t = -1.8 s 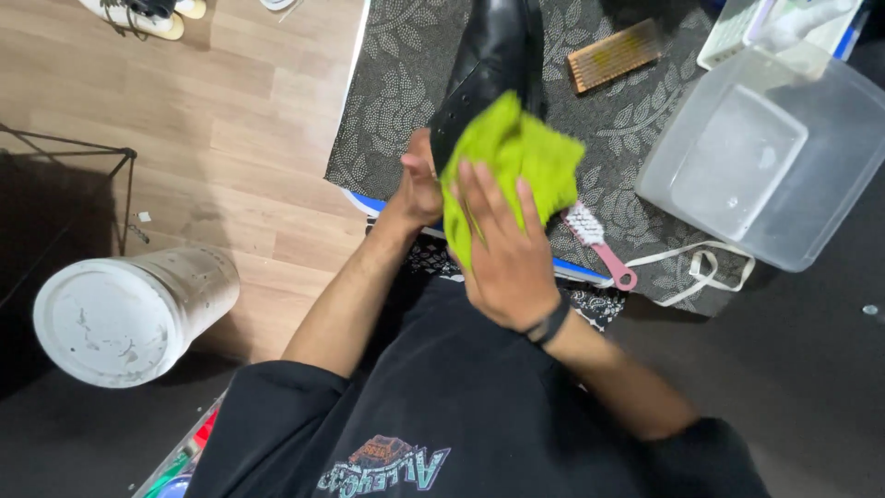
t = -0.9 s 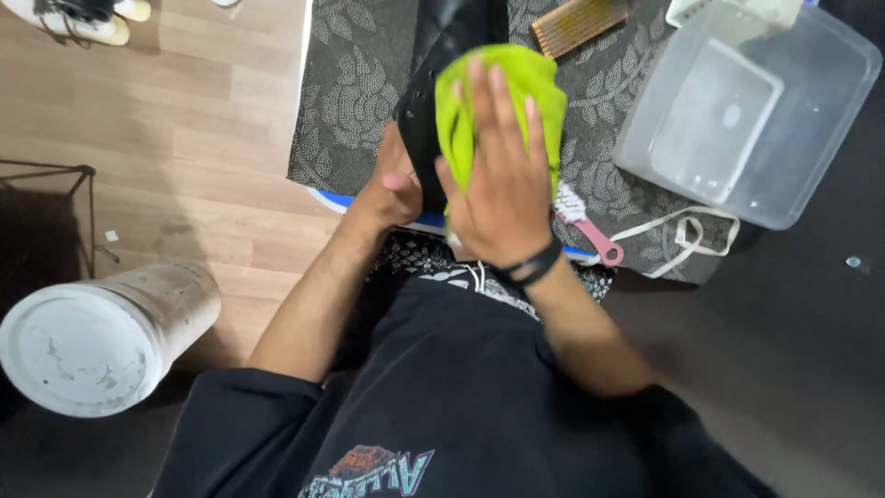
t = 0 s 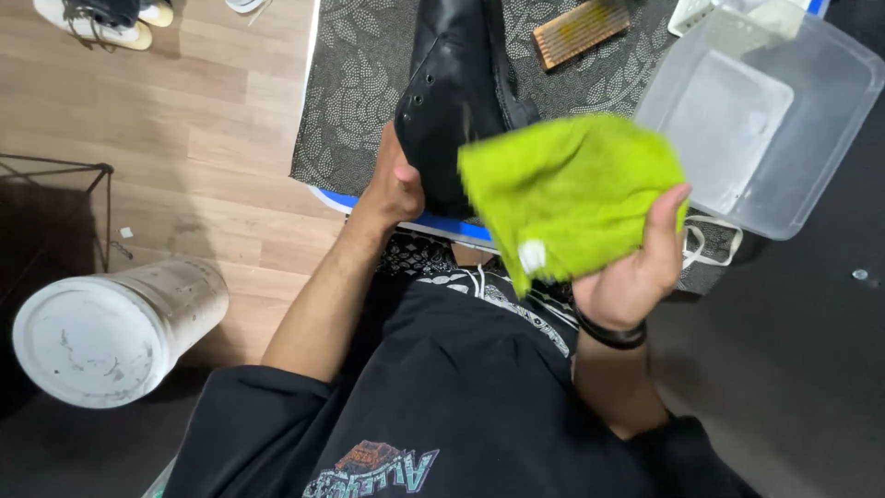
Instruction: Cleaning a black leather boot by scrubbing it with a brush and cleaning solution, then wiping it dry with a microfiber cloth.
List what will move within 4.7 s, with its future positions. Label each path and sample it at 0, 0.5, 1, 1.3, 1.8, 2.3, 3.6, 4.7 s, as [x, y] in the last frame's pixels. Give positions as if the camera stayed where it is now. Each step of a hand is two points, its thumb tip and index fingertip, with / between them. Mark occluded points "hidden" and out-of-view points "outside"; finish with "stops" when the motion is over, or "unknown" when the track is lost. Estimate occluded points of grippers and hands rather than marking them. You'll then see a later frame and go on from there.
black leather boot: [454, 90] [454, 59] [464, 106] [461, 118] [463, 109] [463, 99] [460, 89] [479, 219]
lime green microfiber cloth: [570, 194] [472, 138] [698, 355] [564, 362] [588, 303] [732, 274] [670, 256] [670, 256]
pink scrub brush with white bristles: [547, 240] [547, 240] [547, 240] [547, 240] [547, 240] [547, 240] [832, 195] [753, 176]
left hand: [398, 178]/[455, 112] [388, 174]/[450, 117] [402, 171]/[455, 116] [409, 169]/[463, 113] [403, 170]/[444, 95] [404, 171]/[446, 99] [466, 143]/[454, 117] [354, 276]/[360, 198]
right hand: [679, 187]/[647, 138] [424, 197]/[417, 128] [831, 321]/[717, 318] [559, 340]/[560, 349] [603, 276]/[603, 217] [718, 271]/[769, 260] [847, 215]/[862, 238] [775, 186]/[779, 198]

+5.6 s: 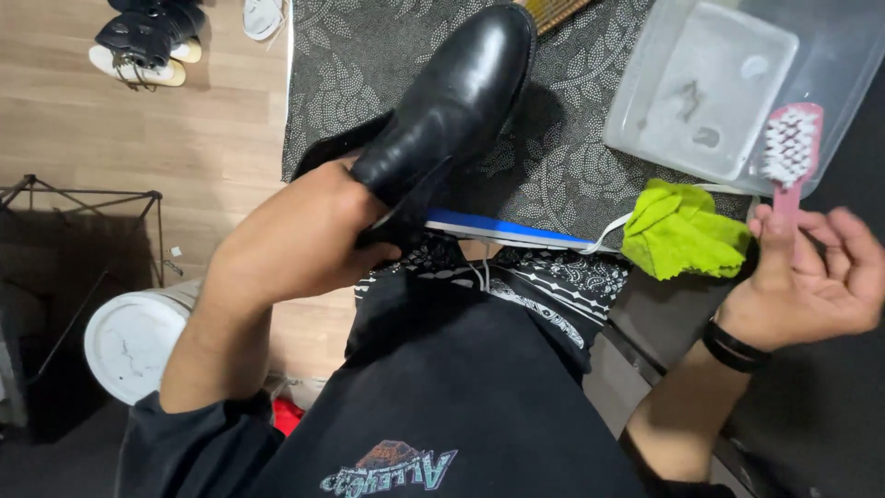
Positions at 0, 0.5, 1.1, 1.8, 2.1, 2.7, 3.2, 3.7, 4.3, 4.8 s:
black leather boot: [436, 125] [439, 142] [430, 150] [417, 159] [413, 159] [339, 122] [329, 118] [334, 144] [328, 107] [322, 97]
pink scrub brush with white bristles: [788, 180] [804, 186] [794, 182] [800, 169] [777, 162] [773, 181] [774, 184] [760, 182] [770, 193] [791, 186]
left hand: [390, 257]/[384, 219] [430, 274]/[401, 237] [454, 290]/[410, 243] [323, 305]/[287, 189] [389, 250]/[335, 193] [290, 192]/[301, 184] [283, 185]/[299, 182] [295, 162]/[269, 161] [287, 142]/[250, 149] [322, 151]/[256, 144]
right hand: [781, 205]/[826, 216] [794, 217]/[805, 203] [773, 205]/[790, 170] [781, 201]/[806, 164] [772, 199]/[796, 165] [791, 206]/[773, 204] [783, 204]/[781, 184] [765, 205]/[784, 166] [774, 205]/[778, 176] [780, 203]/[794, 172]

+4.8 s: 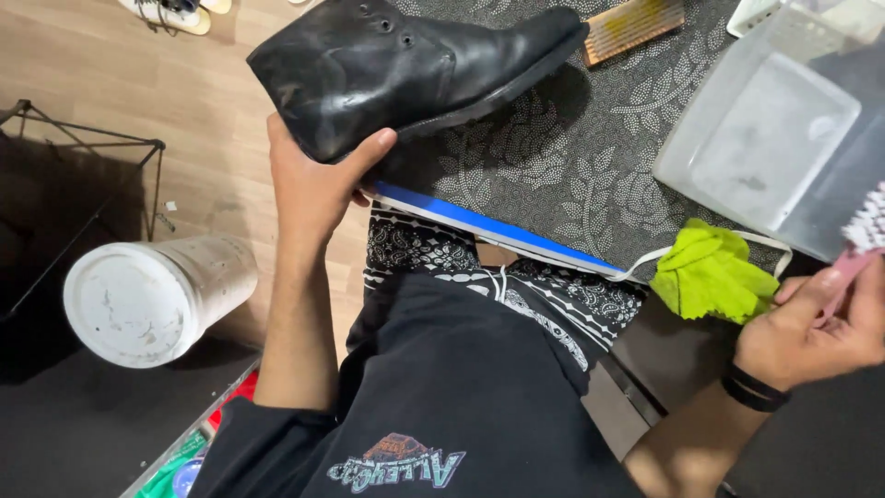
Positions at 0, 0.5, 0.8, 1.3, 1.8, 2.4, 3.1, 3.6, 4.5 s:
black leather boot: [408, 76] [406, 71] [407, 85] [410, 82] [412, 80] [409, 84] [468, 162] [462, 163] [485, 91]
pink scrub brush with white bristles: [860, 249] [837, 218] [814, 227] [839, 237] [843, 249] [828, 265] [638, 216] [577, 153] [601, 200]
left hand: [390, 132]/[316, 112] [384, 135]/[322, 92] [388, 142]/[330, 106] [389, 140]/[331, 109] [387, 138]/[335, 103] [386, 140]/[331, 106] [425, 223]/[371, 169] [432, 223]/[374, 184] [437, 124]/[415, 37]
right hand: [837, 262]/[854, 234] [823, 256]/[837, 236] [826, 273]/[842, 231] [829, 268]/[853, 245] [835, 286]/[857, 264] [831, 305]/[852, 281] [662, 250]/[660, 231] [595, 178]/[595, 149] [611, 239]/[625, 207]

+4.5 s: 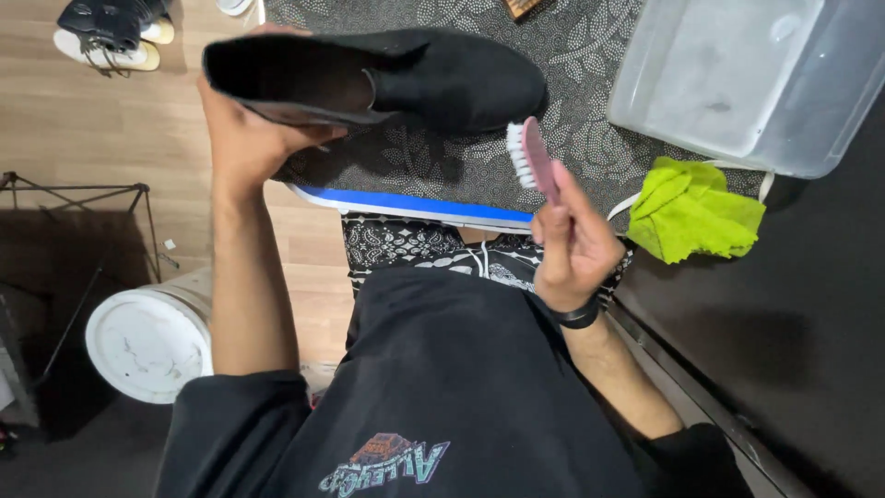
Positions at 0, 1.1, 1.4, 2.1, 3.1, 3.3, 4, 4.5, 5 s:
black leather boot: [380, 86] [385, 119] [382, 121] [375, 117] [360, 109] [358, 95] [351, 49] [345, 43] [323, 40]
pink scrub brush with white bristles: [536, 169] [566, 149] [547, 149] [500, 123] [528, 90] [511, 126] [456, 93] [422, 67] [386, 78]
left hand: [349, 129]/[300, 44] [343, 162]/[297, 92] [353, 162]/[216, 85] [313, 163]/[262, 96] [309, 137]/[250, 102] [295, 103]/[241, 80] [248, 19]/[237, 22] [242, 8]/[247, 34] [159, 34]/[244, 45]
right hand: [555, 207]/[563, 171] [584, 188]/[584, 159] [562, 180]/[571, 151] [523, 151]/[522, 119] [536, 136]/[537, 112] [527, 154]/[521, 130] [476, 123]/[465, 98] [438, 118]/[428, 93] [415, 122]/[401, 95]

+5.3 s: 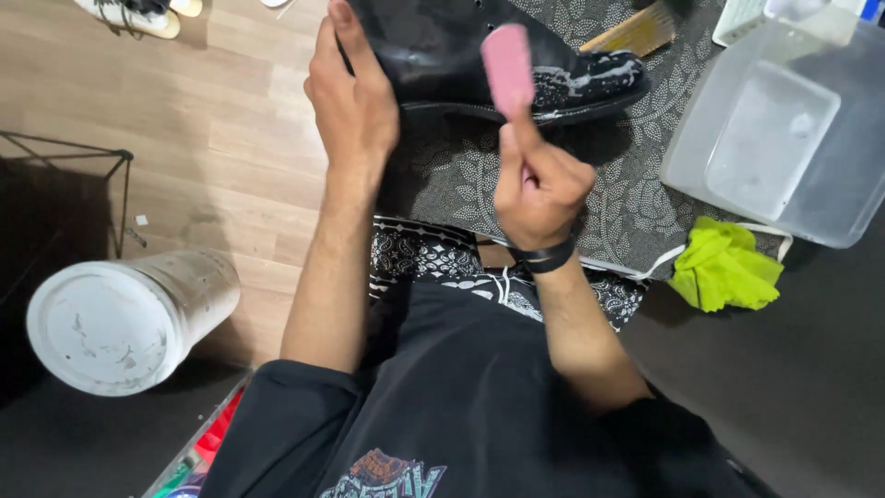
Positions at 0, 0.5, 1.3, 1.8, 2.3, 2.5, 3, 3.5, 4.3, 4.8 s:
black leather boot: [463, 58] [473, 56] [483, 54] [474, 58] [480, 58] [478, 58] [472, 54] [472, 72] [474, 116] [488, 128]
pink scrub brush with white bristles: [512, 83] [523, 120] [502, 123] [605, 121] [656, 107] [628, 103] [644, 93] [642, 96] [633, 126] [565, 148]
left hand: [334, 10]/[371, 41] [344, 2]/[365, 20] [353, 2]/outside [354, 5]/[359, 18] outside outside [356, 13]/[365, 22] [365, 25]/[366, 57] [393, 120]/[377, 101] [360, 160]/[395, 90]
right hand: [517, 132]/[524, 102] [530, 155]/[531, 131] [517, 158]/[519, 138] [613, 159]/[620, 136] [656, 141]/[666, 118] [610, 151]/[620, 157] [628, 141]/[641, 116] [627, 146]/[615, 142] [627, 164]/[607, 162] [586, 190]/[573, 189]

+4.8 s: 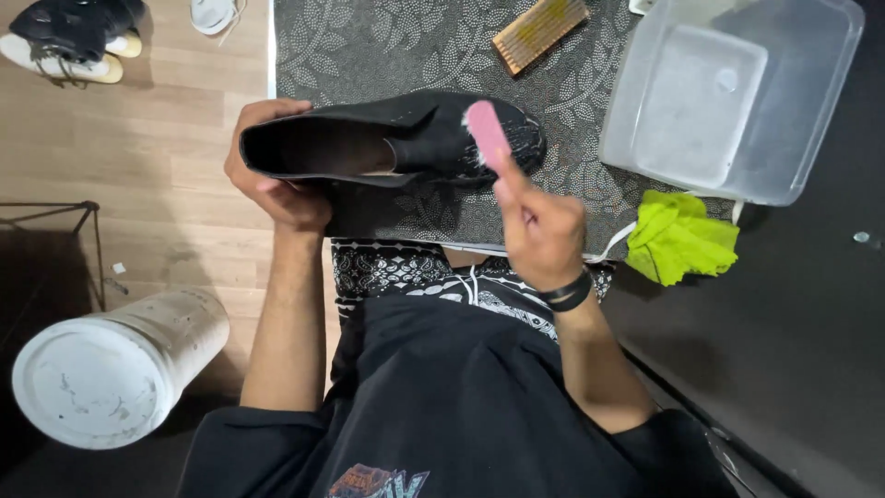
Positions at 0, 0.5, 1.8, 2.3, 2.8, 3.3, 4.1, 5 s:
black leather boot: [398, 141] [403, 137] [392, 146] [398, 147] [399, 142] [386, 130] [379, 72] [376, 60]
pink scrub brush with white bristles: [491, 145] [509, 141] [457, 109] [518, 151] [553, 147] [515, 152] [479, 144] [471, 139]
left hand: [258, 199]/[300, 116] [227, 195]/[306, 103] [241, 191]/[311, 109] [243, 186]/[310, 111] [237, 187]/[312, 115] [219, 123]/[288, 132] outside/[275, 49] outside/[269, 57]
right hand: [520, 184]/[506, 186] [531, 166]/[515, 147] [475, 126]/[469, 106] [528, 171]/[529, 144] [558, 176]/[549, 159] [538, 188]/[535, 165] [494, 177]/[491, 155] [482, 173]/[473, 152]

